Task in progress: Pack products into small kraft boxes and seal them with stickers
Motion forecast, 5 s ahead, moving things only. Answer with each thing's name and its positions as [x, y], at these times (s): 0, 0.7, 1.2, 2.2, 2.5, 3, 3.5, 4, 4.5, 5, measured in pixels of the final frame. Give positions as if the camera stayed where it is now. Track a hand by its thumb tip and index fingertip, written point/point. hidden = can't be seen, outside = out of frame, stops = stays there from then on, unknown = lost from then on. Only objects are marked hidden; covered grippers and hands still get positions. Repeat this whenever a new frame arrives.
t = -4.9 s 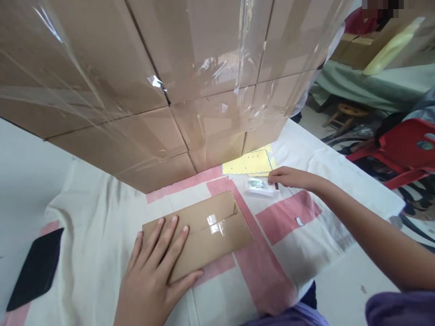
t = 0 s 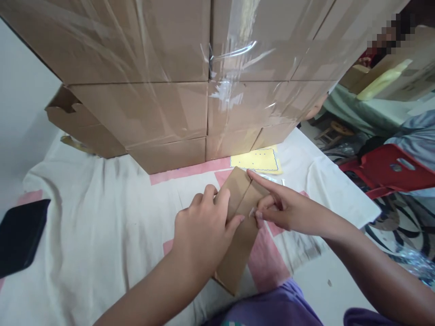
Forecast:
small kraft box: [238, 226] [244, 230] [247, 220] [236, 247] [234, 251] [247, 229] stops
small blue-edged sticker: hidden hidden hidden hidden hidden hidden hidden hidden [56, 158] [291, 286]
piece of clear tape: [253, 212] [241, 202] [246, 204] [266, 245] [258, 245] stops
left hand: [233, 212]/[222, 206] [235, 214]/[233, 207] [237, 217]/[234, 209] [252, 249]/[264, 237] [253, 248]/[262, 238] [210, 218]/[213, 222] [102, 173]/[106, 171] [94, 154]/[96, 153] [23, 150]/[64, 157] unknown
right hand: [256, 215]/[248, 172] [240, 201]/[240, 167] [250, 212]/[258, 194] [291, 173]/[296, 182] [288, 162]/[286, 166] [221, 181]/[224, 187] [206, 187]/[212, 191] [206, 188]/[213, 191] [205, 188]/[211, 191] [287, 241]/[286, 222]

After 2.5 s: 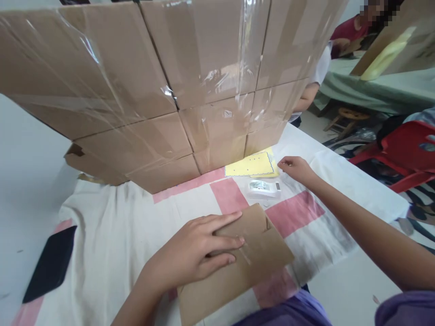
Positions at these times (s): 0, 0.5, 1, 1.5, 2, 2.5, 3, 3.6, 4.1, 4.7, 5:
small kraft box: [238, 263] [250, 237] [250, 237] [250, 237] [250, 237] [250, 237] [207, 237] [187, 231] [185, 231] [177, 241] [181, 236]
small blue-edged sticker: hidden hidden hidden hidden [72, 192] [199, 286] [300, 249] [270, 253] [252, 255] [249, 280] [246, 282]
left hand: [231, 257]/[243, 246] [189, 230]/[194, 234] [111, 199]/[116, 197] [106, 183]/[108, 183] [48, 190]/[79, 191] unknown
right hand: [279, 163]/[278, 167] [209, 193]/[214, 198] [201, 200]/[207, 203] [201, 200]/[208, 202] [200, 200]/[207, 202] [242, 246]/[235, 228] [298, 248]/[299, 260] [260, 262]/[262, 261] [252, 262]/[241, 237] [249, 291]/[248, 257] [244, 288]/[250, 258]

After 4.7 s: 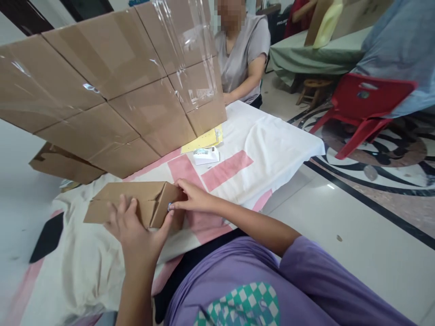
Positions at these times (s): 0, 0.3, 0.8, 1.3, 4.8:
small kraft box: [139, 205] [143, 202] [146, 197] [249, 102] hidden
small kraft box: [65, 164] [65, 164] [65, 164] [65, 164] [156, 188]
teal and yellow snack packet: [68, 186] [68, 186] [68, 186] [68, 186] [94, 183]
small blue-edged sticker: [171, 206] [170, 209] [171, 212] [254, 120] hidden
left hand: [172, 212]/[141, 195] [171, 215]/[141, 198] [168, 215]/[144, 196] [249, 119]/[246, 95] [52, 168]/[51, 151]
right hand: [167, 211]/[173, 194] [167, 212]/[176, 195] [167, 211]/[177, 196] [250, 120]/[264, 98] [186, 184]/[186, 190]

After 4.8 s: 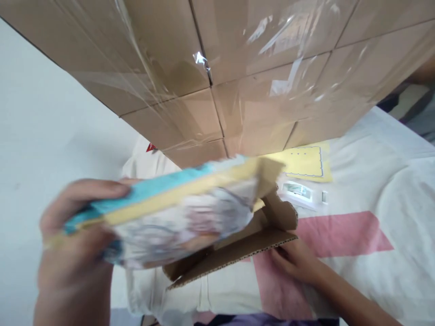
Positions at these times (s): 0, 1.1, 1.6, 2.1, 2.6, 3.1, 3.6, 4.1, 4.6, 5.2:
small kraft box: [238, 240] [223, 218] [264, 239] [265, 261] [252, 257] [262, 267] [260, 263] [260, 269] stops
teal and yellow snack packet: [173, 213] [235, 225] [235, 225] hidden hidden hidden hidden hidden hidden hidden
white tape dispenser: [304, 194] [304, 194] [304, 194] [304, 194] [304, 194] [304, 194] [300, 198] [303, 198] [308, 205] [315, 209]
left hand: [142, 218]/[145, 191] [214, 287]/[237, 243] unknown
right hand: [273, 244]/[272, 254] [267, 230]/[257, 219] [320, 277]/[304, 261] [300, 240]/[300, 211] [294, 230]/[289, 236] [365, 247]/[342, 236] [321, 211]/[319, 191] [312, 199]/[315, 196] [321, 201]/[327, 211] [338, 215]/[344, 220]

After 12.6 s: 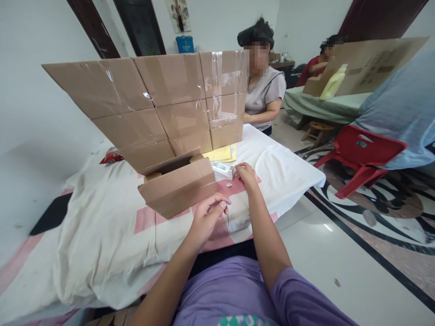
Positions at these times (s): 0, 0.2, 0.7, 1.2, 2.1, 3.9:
left hand: [226, 200]/[229, 204] [228, 205]/[229, 208] [213, 200]/[213, 216] [234, 185]/[236, 174] [232, 182]/[235, 170] [234, 180]/[236, 176]

